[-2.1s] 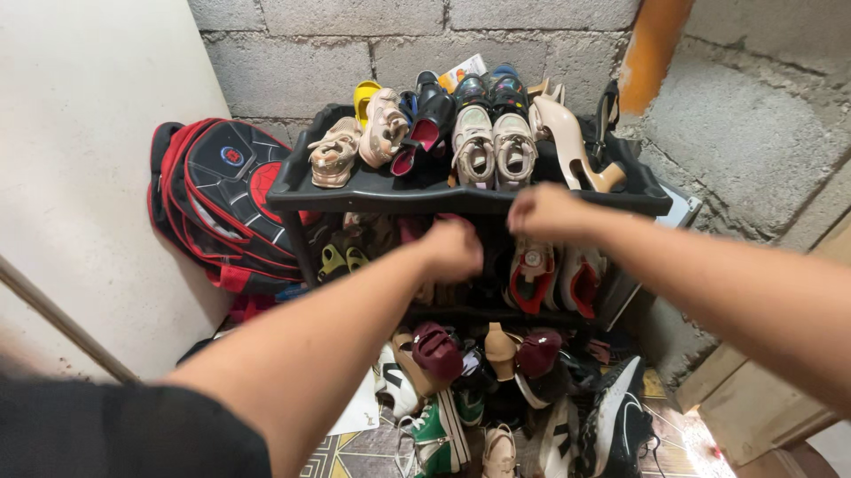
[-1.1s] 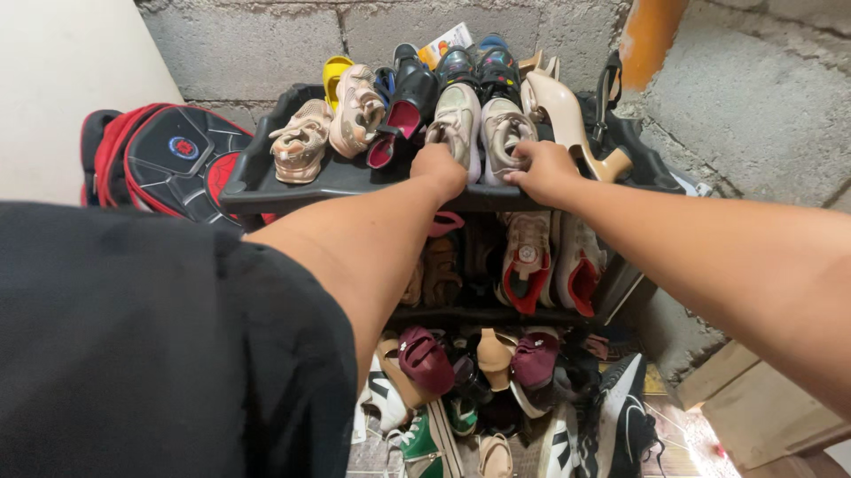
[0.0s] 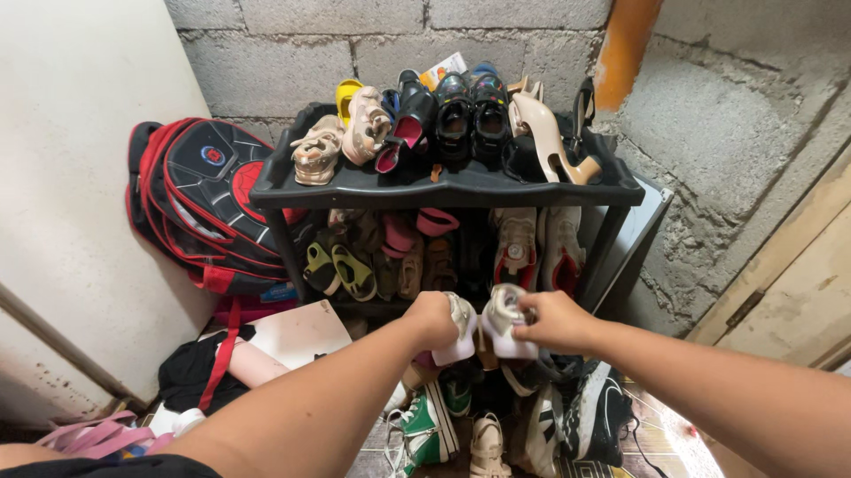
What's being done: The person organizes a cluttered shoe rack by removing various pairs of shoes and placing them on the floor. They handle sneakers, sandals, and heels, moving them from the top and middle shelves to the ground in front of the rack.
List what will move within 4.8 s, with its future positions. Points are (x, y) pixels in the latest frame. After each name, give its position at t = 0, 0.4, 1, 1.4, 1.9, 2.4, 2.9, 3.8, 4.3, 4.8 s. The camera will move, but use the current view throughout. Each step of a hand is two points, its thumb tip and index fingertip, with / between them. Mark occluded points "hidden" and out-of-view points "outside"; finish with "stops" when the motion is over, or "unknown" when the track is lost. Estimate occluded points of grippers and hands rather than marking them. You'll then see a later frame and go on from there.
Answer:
white sneaker with lilac sole: (509, 321) (512, 336) (486, 339) stops
beige slingback heel with bow: (548, 135) (548, 135) (548, 135) (548, 135) (534, 123) (573, 135) (531, 173) (529, 176) (531, 171) (514, 171)
black Mary Jane shoe with pink lining: (408, 125) (408, 125) (408, 125) (408, 125) (401, 125) (419, 136) (431, 162) stops
left hand: (453, 330)/(446, 320) (440, 354)/(435, 352) (456, 353)/(446, 338) (450, 182)/(450, 181) (413, 167)/(391, 174) (425, 172)/(403, 178) (420, 175)/(405, 184) (420, 177)/(406, 185) (418, 185)/(413, 189) (445, 216)/(435, 182)
right hand: (515, 333)/(516, 315) (521, 339)/(528, 337) (489, 346)/(492, 322) (541, 170)/(542, 160) (533, 152)/(550, 164) (575, 91)/(575, 89) (533, 174)/(541, 170) (525, 198)/(543, 171) (538, 182)/(550, 159) (526, 182)/(538, 145)

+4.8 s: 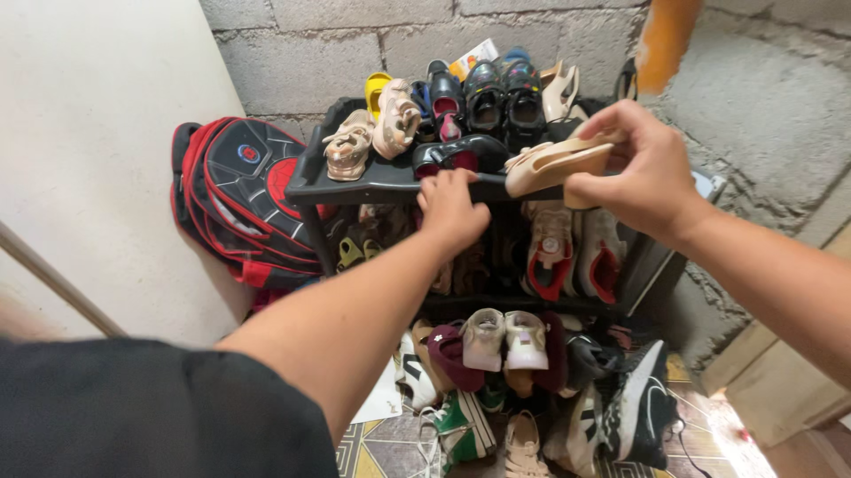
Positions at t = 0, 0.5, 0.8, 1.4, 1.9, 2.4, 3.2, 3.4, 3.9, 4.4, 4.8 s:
beige slingback heel with bow: (558, 166) (555, 207) (585, 267) (579, 331) (591, 330) (591, 330) (591, 330) (591, 330) (591, 330) (580, 331) (572, 331)
black Mary Jane shoe with pink lining: (461, 155) (461, 155) (461, 155) (461, 155) (461, 155) (459, 156) (465, 158) (452, 157) (450, 148) (433, 172) (464, 269)
left hand: (482, 213)/(472, 178) (512, 264)/(504, 222) (502, 304)/(496, 272) (492, 296)/(488, 272) (454, 199)/(442, 181) (434, 173)/(427, 173) (441, 165)/(430, 158) (436, 174)/(407, 162) (417, 166)/(407, 161) (432, 211)/(416, 208) (455, 300)/(441, 299)
right hand: (573, 178)/(586, 138) (608, 176)/(609, 153) (595, 248)/(599, 231) (578, 340)/(592, 325) (560, 191)/(564, 180) (567, 154)/(576, 134) (554, 160)/(566, 144) (551, 159)/(562, 148) (552, 194)/(565, 169) (539, 320)/(536, 270) (570, 354)/(569, 338)

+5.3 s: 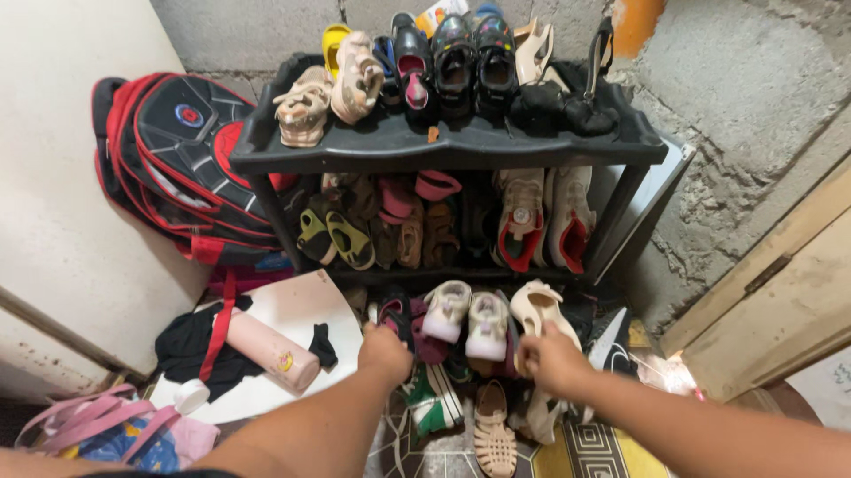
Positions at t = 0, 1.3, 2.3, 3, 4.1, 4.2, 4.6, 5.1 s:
white sneaker with lilac sole: (447, 311) (435, 304) (409, 328) hidden hidden hidden hidden hidden
beige slingback heel with bow: (543, 319) (511, 326) (536, 340) stops
black Mary Jane shoe with pink lining: (392, 316) hidden (378, 355) stops
black high-heeled sandal: (539, 108) (539, 108) (539, 108) (539, 108) (499, 121) (498, 120) (472, 114) (468, 166)
black high-heeled sandal: (592, 104) (592, 104) (592, 104) (591, 80) (580, 113) (577, 113) (551, 111) (540, 145)
left hand: (405, 346)/(390, 342) (432, 346)/(430, 296) (454, 173)/(445, 187) (453, 118)/(429, 95) (467, 131)/(470, 103) (465, 128)/(466, 102) (461, 114)/(453, 88) (472, 174)/(458, 149)
right hand: (530, 369)/(524, 356) (500, 373)/(485, 343) (514, 165)/(513, 169) (537, 112)/(559, 73) (563, 143)/(592, 135) (565, 140)/(591, 119) (562, 114)/(575, 83) (553, 154)/(546, 126)

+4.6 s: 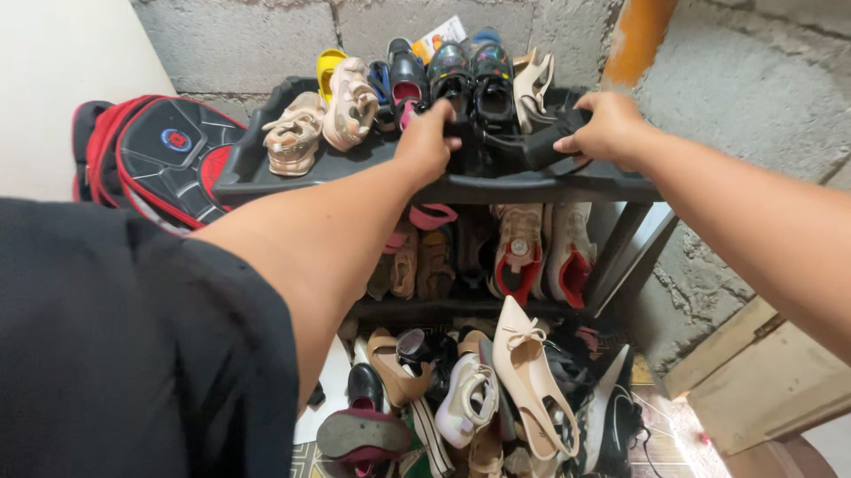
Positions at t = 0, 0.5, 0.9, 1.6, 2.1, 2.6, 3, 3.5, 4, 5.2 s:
black high-heeled sandal: (468, 143) (460, 206) (447, 327) (414, 400) (390, 384) stops
black high-heeled sandal: (548, 143) (533, 188) (520, 306) (461, 353) (451, 380) stops
black iridescent sneaker: (451, 80) (451, 80) (451, 80) (451, 80) (451, 80) (451, 80) (451, 80) (448, 80) (454, 79) (405, 344)
black iridescent sneaker: (493, 88) (493, 88) (493, 88) (493, 88) (493, 88) (493, 88) (493, 88) (500, 82) (502, 119) (488, 358)
left hand: (456, 144)/(448, 119) (461, 214)/(448, 187) (447, 313)/(453, 292) (428, 404)/(435, 374) (428, 336)/(427, 332) (460, 150)/(451, 121) (461, 158)/(456, 99) (451, 160)/(451, 127) (452, 136)/(441, 129) (428, 364)/(402, 328)
right hand: (558, 147)/(572, 115) (545, 200)/(538, 169) (532, 322)/(513, 275) (479, 391)/(458, 357) (489, 319)/(482, 318) (512, 160)/(513, 127) (493, 169)/(504, 99) (491, 163)/(497, 141) (500, 139)/(516, 127) (494, 361)/(506, 332)

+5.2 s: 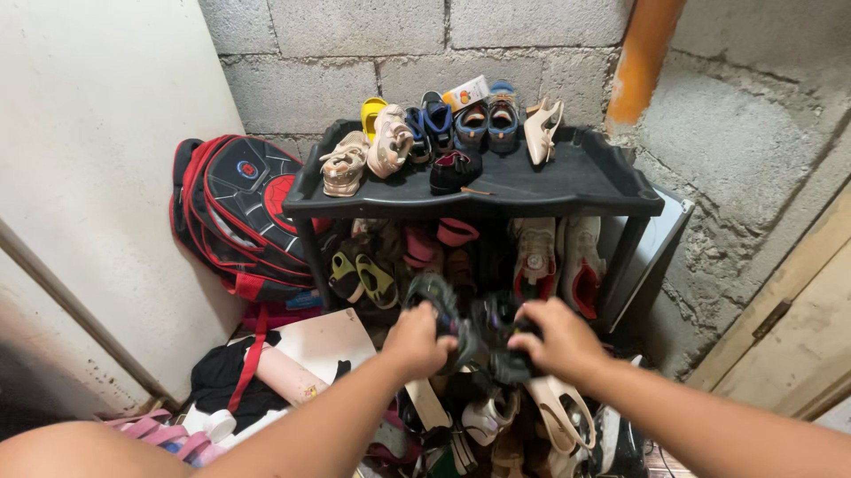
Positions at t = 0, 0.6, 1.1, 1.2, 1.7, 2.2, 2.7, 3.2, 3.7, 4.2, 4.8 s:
black iridescent sneaker: (439, 316) (428, 354) (422, 365) stops
black iridescent sneaker: (505, 336) (486, 348) (498, 356) stops
beige mesh child's sneaker: (344, 163) (344, 163) (344, 163) (344, 163) (344, 155) (346, 147) (368, 153) (363, 157) (361, 151) (460, 265) (437, 356)
beige mesh child's sneaker: (390, 141) (390, 141) (390, 141) (390, 141) (390, 141) (391, 137) (403, 170) (417, 126) (522, 291) (532, 302) (527, 327)
left hand: (455, 346)/(432, 317) (431, 407)/(409, 377) (436, 199)/(434, 196) (415, 195)/(402, 183) (357, 192)/(345, 162) (353, 186)/(345, 165) (360, 182)/(346, 169) (360, 182)/(341, 169) (371, 185)/(350, 179) (458, 301)/(443, 291) (478, 307)/(474, 304)
right hand: (511, 343)/(521, 320) (507, 390)/(500, 368) (497, 202)/(496, 190) (496, 193)/(495, 179) (425, 184)/(422, 158) (389, 180)/(391, 168) (397, 173)/(413, 156) (405, 168)/(417, 135) (528, 305)/(525, 265) (536, 315)/(547, 281) (527, 311)/(521, 313)

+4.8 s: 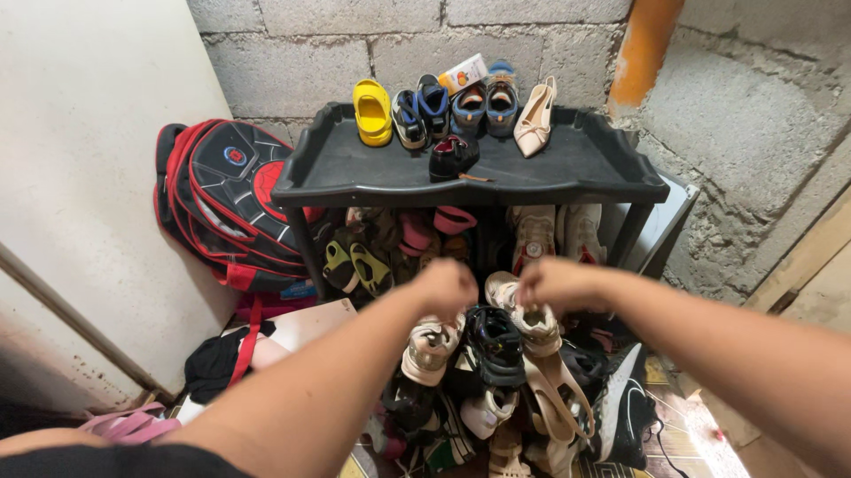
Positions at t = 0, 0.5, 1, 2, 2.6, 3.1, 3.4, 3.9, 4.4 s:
black Mary Jane shoe with pink lining: (453, 157) (453, 157) (448, 157) (497, 157) (550, 233) (587, 335) (573, 338) (584, 335) (584, 335)
left hand: (474, 298)/(470, 295) (417, 179)/(392, 161) (414, 163)/(411, 132) (446, 191)/(429, 186) (531, 266)/(525, 241) (497, 302)/(491, 280) (468, 309)/(458, 294) (477, 300)/(471, 297) (442, 175)/(433, 172)
right hand: (525, 301)/(518, 303) (493, 174)/(493, 155) (454, 179)/(451, 144) (484, 183)/(505, 172) (583, 287)/(589, 270) (598, 341)/(604, 328) (575, 349)/(578, 317) (562, 325)/(563, 288) (507, 159)/(510, 146)

